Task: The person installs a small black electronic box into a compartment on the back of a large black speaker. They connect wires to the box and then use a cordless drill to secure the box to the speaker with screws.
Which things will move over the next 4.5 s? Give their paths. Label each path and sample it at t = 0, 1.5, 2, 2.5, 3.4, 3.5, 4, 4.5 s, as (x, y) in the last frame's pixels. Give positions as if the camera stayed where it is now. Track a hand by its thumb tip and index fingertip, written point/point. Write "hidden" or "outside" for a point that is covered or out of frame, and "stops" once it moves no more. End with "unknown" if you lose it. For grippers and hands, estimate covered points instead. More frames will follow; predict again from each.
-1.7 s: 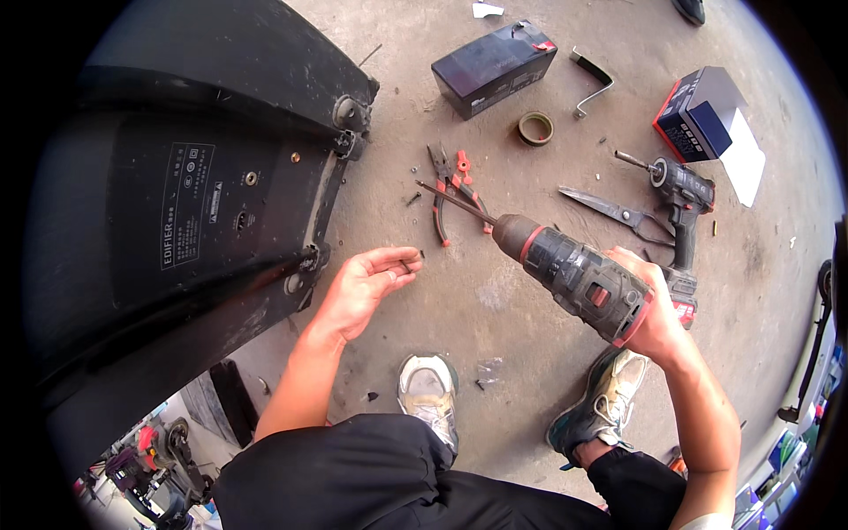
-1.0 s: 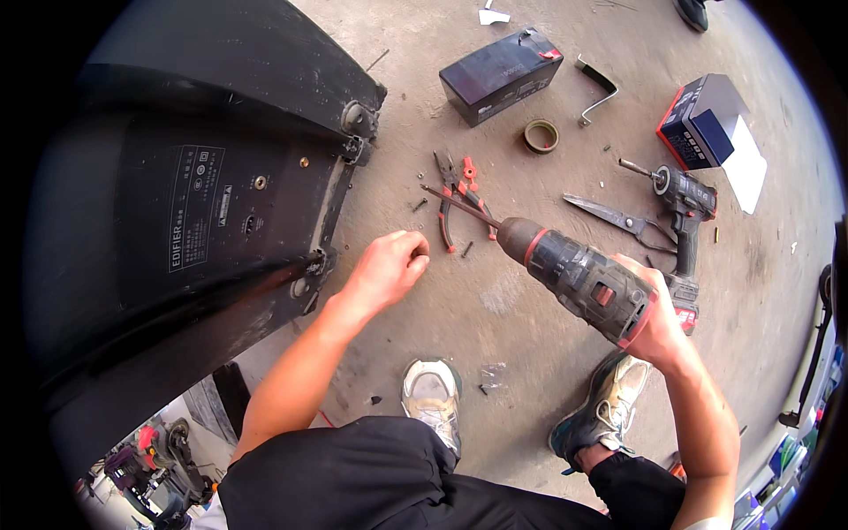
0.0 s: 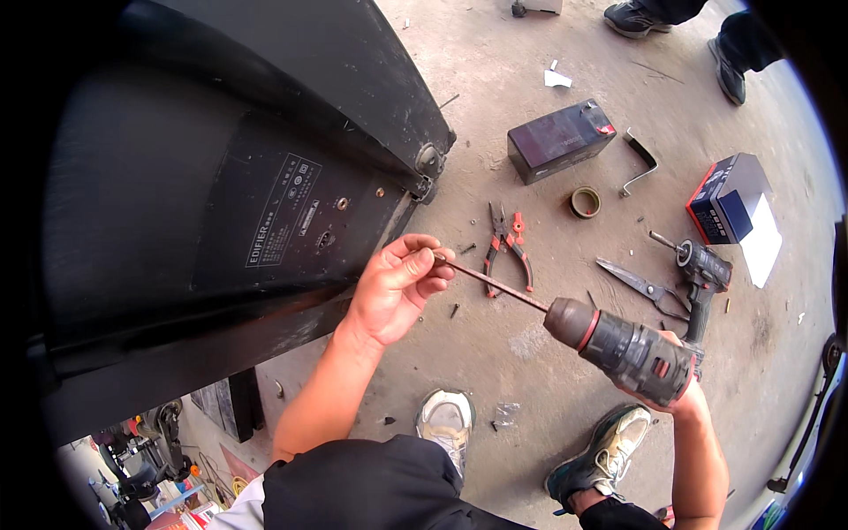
cordless drill with red ring and long bit: (623, 350) (549, 289) (539, 281) (544, 288) (547, 281) (547, 282) (542, 285) (536, 282)
small black screw: (437, 257) (383, 186) (378, 186) (383, 187) (382, 183) (384, 182) (379, 185) hidden
left hand: (423, 251)/(432, 242) (430, 437)/(474, 456) (588, 468)/(629, 453) (602, 441)/(601, 428) (619, 455)/(615, 448) (618, 455)/(615, 448) (621, 448)/(617, 439) (619, 390)/(618, 386)
right hand: (612, 384)/(613, 355) (538, 334)/(539, 306) (534, 324)/(536, 300) (538, 326)/(541, 306) (545, 322)/(543, 289) (547, 319)/(544, 284) (543, 318)/(548, 291) (554, 308)/(550, 266)

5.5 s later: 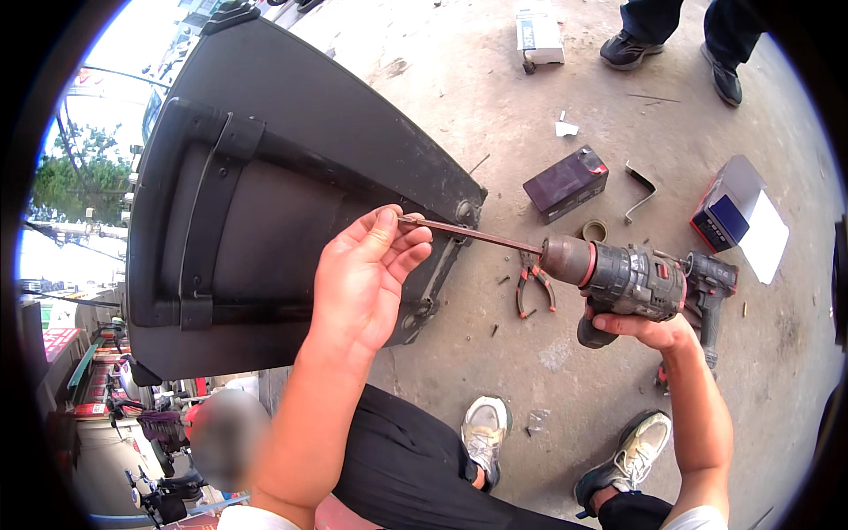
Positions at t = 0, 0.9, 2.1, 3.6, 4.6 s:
cordless drill with red ring and long bit: (620, 276) (524, 376) (491, 417) (491, 414) (492, 408)
small black screw: (399, 217) (318, 299) (309, 293) stops
left hand: (386, 207)/(399, 211) (330, 307)/(354, 287) (322, 303)/(349, 287) (331, 311)/(362, 294) (331, 309)/(365, 293)
right hand: (599, 329)/(593, 295) (531, 421)/(519, 370) (518, 416)/(504, 379) (525, 406)/(505, 369) (524, 396)/(506, 363)

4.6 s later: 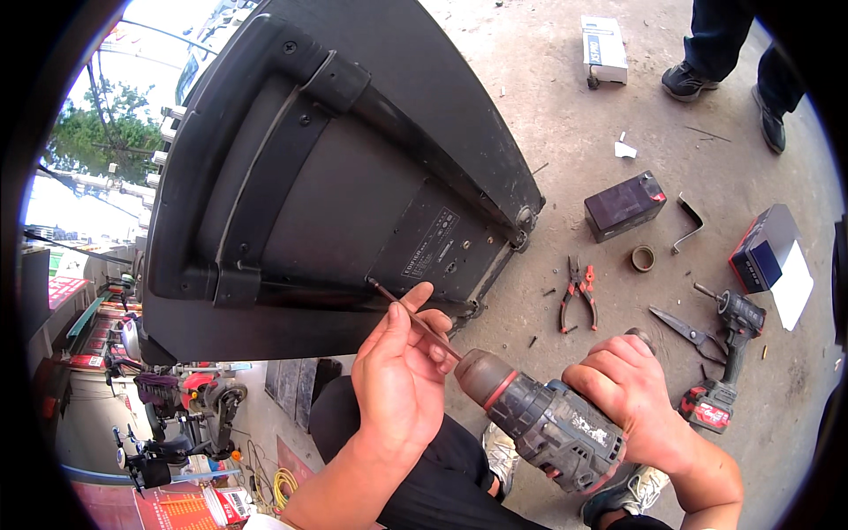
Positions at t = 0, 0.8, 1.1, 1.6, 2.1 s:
cordless drill with red ring and long bit: (546, 423) (649, 415) (711, 389) (710, 362) (710, 362)
left hand: (391, 302)/(429, 288) (562, 408)/(549, 406) (576, 507)/(603, 468) (599, 520)/(563, 483) outside
right hand: (579, 413)/(570, 379) (687, 398)/(679, 375) (737, 398)/(736, 369) (660, 425)/(673, 417) (645, 473)/(654, 469)

